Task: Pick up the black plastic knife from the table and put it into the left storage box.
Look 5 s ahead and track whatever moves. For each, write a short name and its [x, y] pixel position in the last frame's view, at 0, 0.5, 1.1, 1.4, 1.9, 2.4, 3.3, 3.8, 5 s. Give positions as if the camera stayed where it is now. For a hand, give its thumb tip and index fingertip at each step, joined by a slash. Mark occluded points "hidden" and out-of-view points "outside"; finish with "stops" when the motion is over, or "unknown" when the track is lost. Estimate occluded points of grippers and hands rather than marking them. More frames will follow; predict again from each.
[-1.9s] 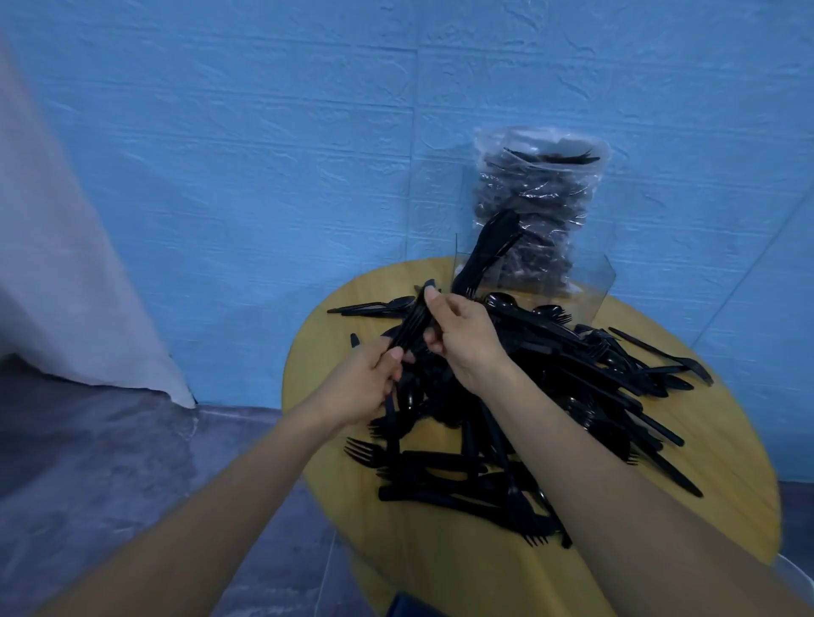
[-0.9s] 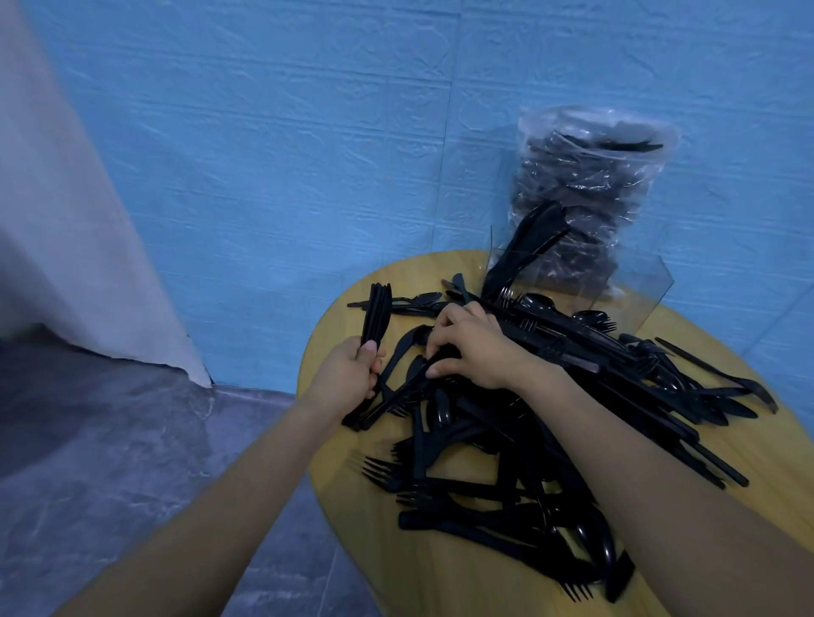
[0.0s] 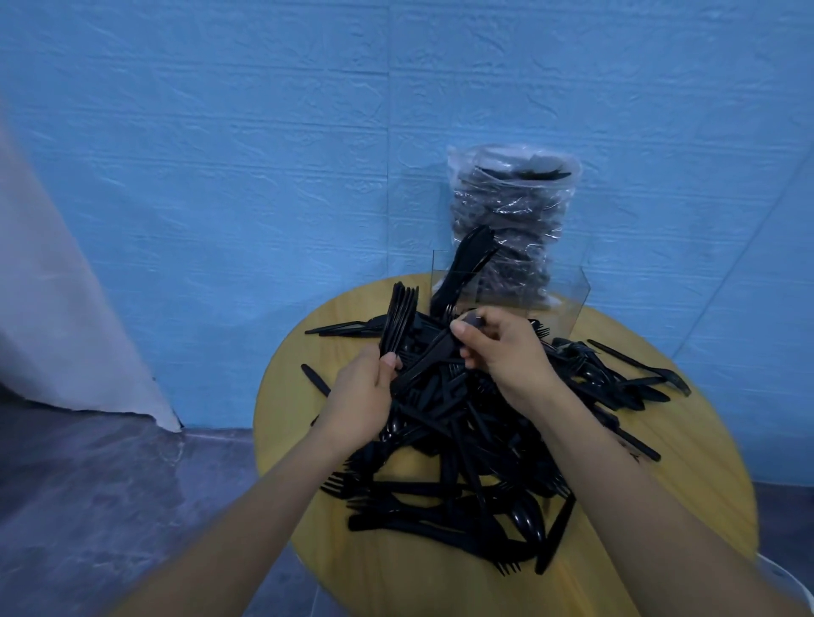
bunch of black plastic knives: [394, 333] [443, 341] [458, 343] [465, 344] [459, 333] [462, 339] [465, 358] [428, 375] [284, 366]
black plastic knife: [430, 356] [454, 364] [476, 351] [486, 352] [482, 351] [490, 388] [462, 390] [417, 398] hidden
black plastic knife: hidden [344, 389] [344, 389] [344, 389] [344, 389] [344, 389] [344, 389] [344, 389] [330, 399]
left hand: [388, 347]/[398, 361] [433, 358]/[451, 379] [451, 362]/[456, 381] [458, 361]/[460, 374] [455, 354]/[460, 377] [458, 361]/[475, 380] [463, 363]/[484, 393] [427, 370]/[452, 398] [288, 371]/[294, 383]
right hand: [451, 326]/[455, 328] [471, 316]/[479, 295] [496, 318]/[507, 307] [507, 315]/[522, 315] [506, 308]/[514, 323] [508, 316]/[509, 306] [484, 320]/[495, 312] [441, 330]/[444, 314] [340, 374]/[346, 379]

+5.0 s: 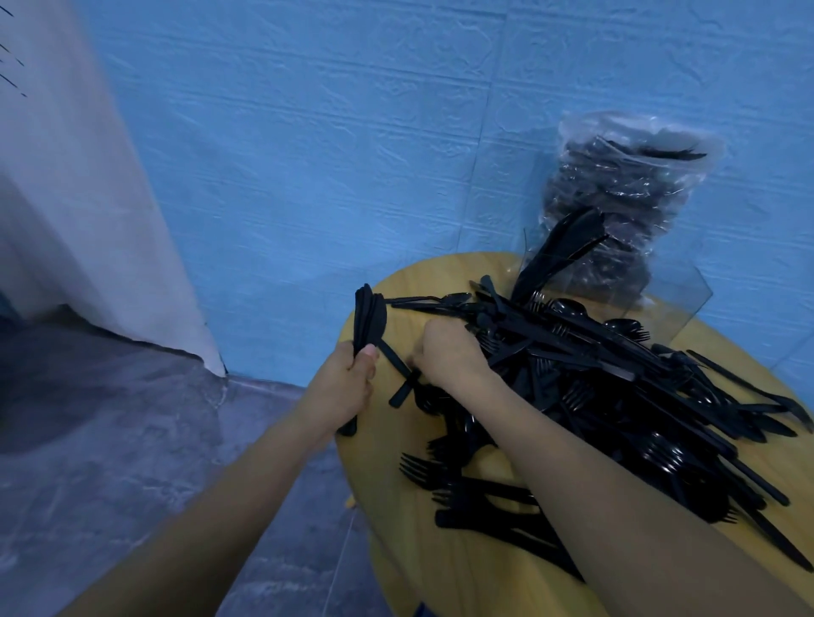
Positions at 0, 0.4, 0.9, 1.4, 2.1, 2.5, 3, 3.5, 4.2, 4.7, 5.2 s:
bunch of black plastic knives: [365, 337] [373, 337] [395, 327] [459, 322] [442, 294] [457, 292] [514, 273] [567, 280] [555, 290] [563, 287] [574, 276]
black plastic knife: [412, 379] [440, 343] [450, 315] [476, 335] hidden hidden hidden hidden hidden hidden hidden
pair of black plastic knives: hidden hidden hidden hidden [497, 295] [501, 296] [582, 250] [597, 307] [653, 300] [604, 326] hidden
left hand: [370, 342]/[373, 356] [377, 339]/[379, 365] [397, 329]/[404, 354] [464, 327]/[470, 343] [445, 296]/[449, 320] [460, 297]/[463, 318] [514, 275]/[519, 301] [574, 284]/[576, 302] [560, 293]/[578, 314] [572, 284]/[599, 309] [575, 279]/[595, 291]
right hand: [418, 352]/[429, 359] [453, 348]/[443, 353] [451, 320]/[452, 318] [468, 346]/[475, 342] [484, 294]/[506, 289] [512, 304]/[508, 307] [577, 268]/[573, 270] [595, 320]/[581, 311] [665, 329]/[659, 303] [620, 353]/[605, 326] [606, 361]/[586, 331]

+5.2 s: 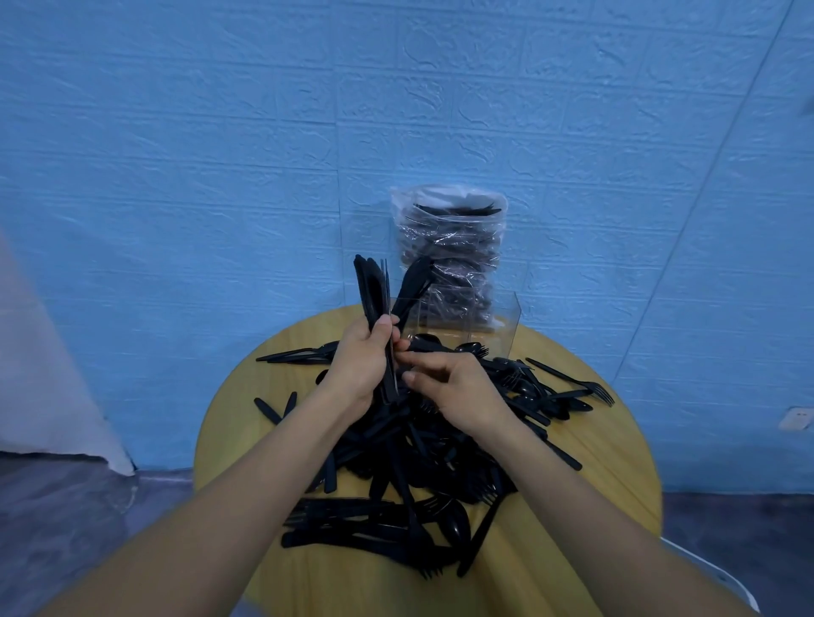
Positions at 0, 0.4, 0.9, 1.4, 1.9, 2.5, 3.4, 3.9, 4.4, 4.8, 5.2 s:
bunch of black plastic knives: [378, 312] [425, 324] [438, 347] [437, 340] [441, 331] [439, 334] [424, 260] [405, 287] [404, 298] stops
left hand: [382, 314]/[399, 321] [434, 346]/[430, 358] [424, 378]/[428, 381] [419, 368]/[418, 351] [419, 358]/[419, 357] [416, 357]/[414, 344] [384, 312]/[384, 289] [376, 312]/[389, 291] [380, 321]/[387, 293] [398, 377]/[400, 358] [389, 457]/[389, 431]
right hand: [410, 374]/[394, 353] [397, 291]/[415, 300] [438, 301]/[462, 320] [450, 289]/[461, 308] [486, 296]/[474, 312] [448, 282]/[459, 311] [439, 231]/[444, 236] [408, 253]/[416, 245] [434, 256]/[432, 255] [490, 363]/[484, 360] [444, 466]/[444, 435]

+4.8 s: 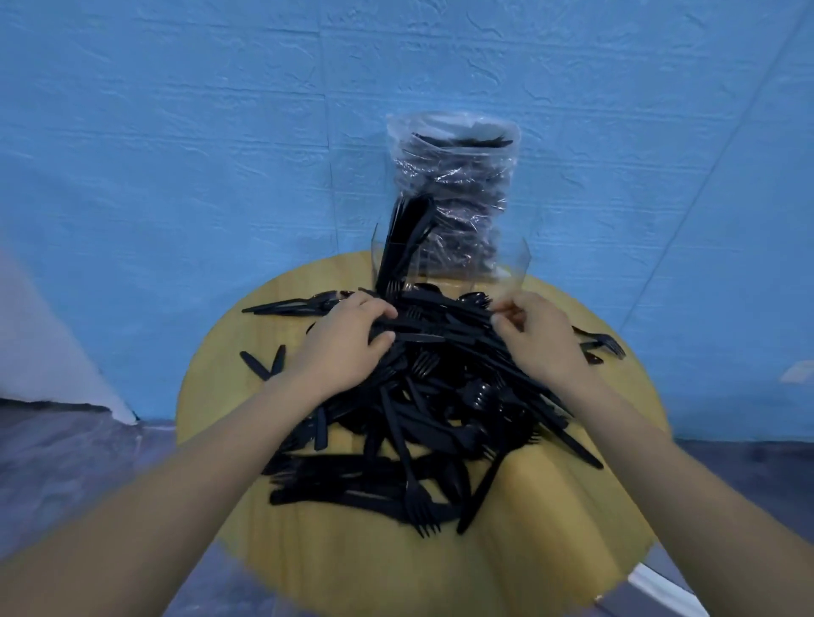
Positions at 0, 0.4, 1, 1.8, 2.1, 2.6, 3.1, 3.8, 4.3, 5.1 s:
small bunch of black plastic knives: hidden hidden hidden [352, 399] [277, 353] [294, 356] [323, 403] [329, 407] [325, 342] [394, 306]
black plastic knife: [362, 504] [362, 504] [362, 504] [362, 504] [362, 504] [362, 504] [370, 531] [374, 515] [420, 381] [423, 331]
black plastic fork: hidden hidden hidden hidden hidden hidden hidden hidden [457, 443] [410, 440]
left hand: [395, 328]/[397, 308] [385, 414]/[385, 386] [363, 414]/[357, 377] [345, 401]/[338, 421] [280, 387]/[289, 384] [289, 390]/[304, 389] [316, 437]/[318, 451] [314, 447]/[319, 459] [313, 368]/[332, 379] [425, 337]/[425, 344]
right hand: [496, 314]/[490, 310] [444, 423]/[445, 390] [435, 405]/[431, 393] [431, 390]/[443, 359] [376, 432]/[387, 380] [407, 420]/[401, 411] [380, 499]/[397, 421] [395, 476]/[402, 466] [440, 395]/[447, 391] [434, 339]/[421, 354]

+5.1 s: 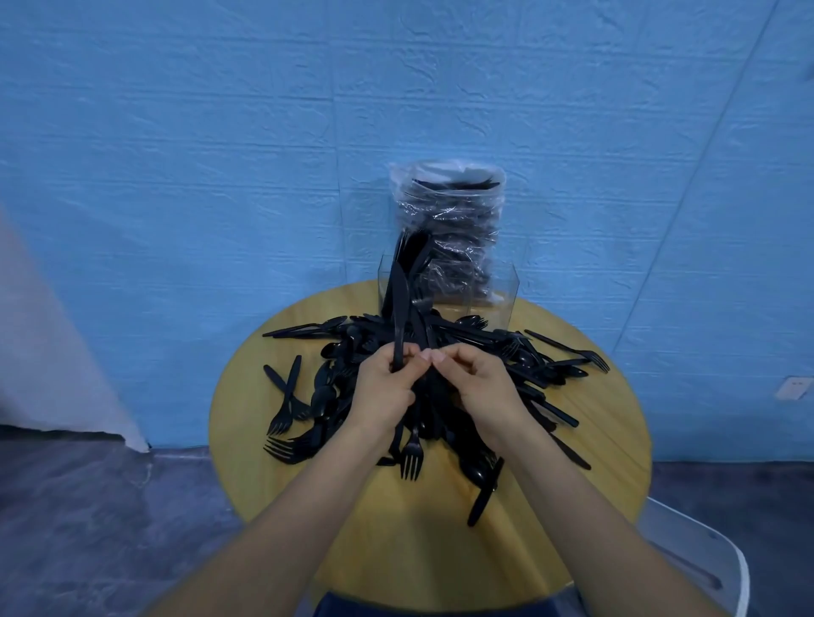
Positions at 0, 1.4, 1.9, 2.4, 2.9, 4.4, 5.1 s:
small bunch of black plastic knives: [399, 324] [421, 319] [435, 325] [445, 338] [427, 347] [284, 404] [284, 402]
black plastic knife: [424, 341] [450, 336] [473, 314] [477, 308] hidden hidden hidden
left hand: [426, 350]/[426, 356] [402, 329]/[419, 334] [414, 347]/[432, 360] [437, 357]/[448, 374] [419, 357]/[436, 369] [286, 427]/[311, 429] [286, 425]/[310, 426]
right hand: [433, 352]/[423, 365] [454, 313]/[474, 316] [464, 293]/[468, 305] [473, 300]/[481, 315] [436, 307]/[446, 318] [377, 446]/[372, 427] [367, 447]/[364, 402]

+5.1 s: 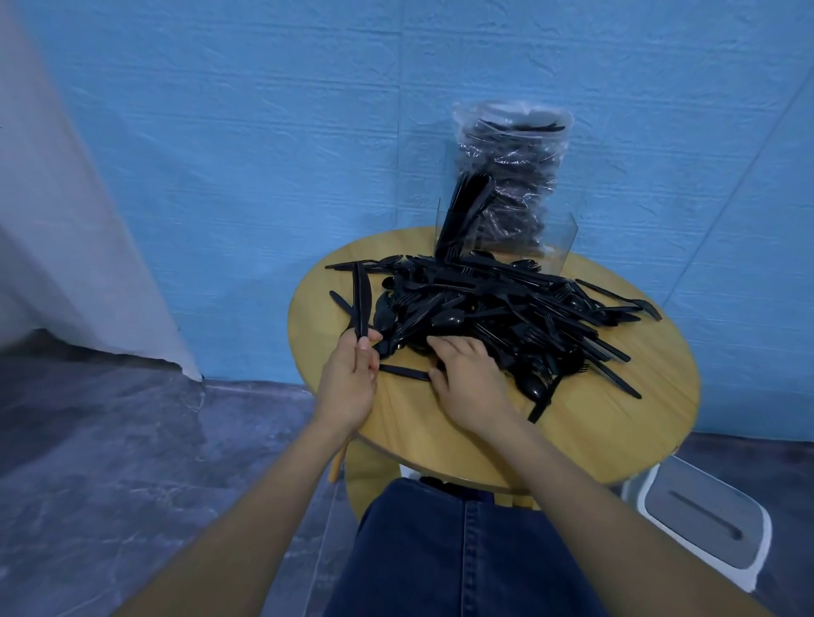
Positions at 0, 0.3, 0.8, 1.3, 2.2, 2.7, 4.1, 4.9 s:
small bunch of black plastic knives: [361, 314] [367, 317] [376, 313] [481, 295] [531, 274] [512, 253] [501, 236] [494, 231]
black plastic spoon: [548, 394] [543, 396] [535, 399] [528, 402] [558, 430] [528, 405] stops
few black plastic knives: hidden hidden hidden hidden hidden [589, 346] [565, 243] [550, 241]
left hand: [364, 333]/[382, 338] [366, 334]/[384, 339] [374, 332]/[391, 339] [475, 317]/[491, 322] [523, 296]/[534, 298] [504, 273]/[516, 276] [497, 253]/[518, 259] [493, 249]/[514, 258]
right hand: [432, 362]/[429, 324] [469, 354]/[453, 335] [497, 386]/[489, 363] [587, 406]/[558, 359] [564, 391]/[545, 360] [554, 341]/[554, 344] [548, 277]/[549, 280] [532, 265]/[522, 267]

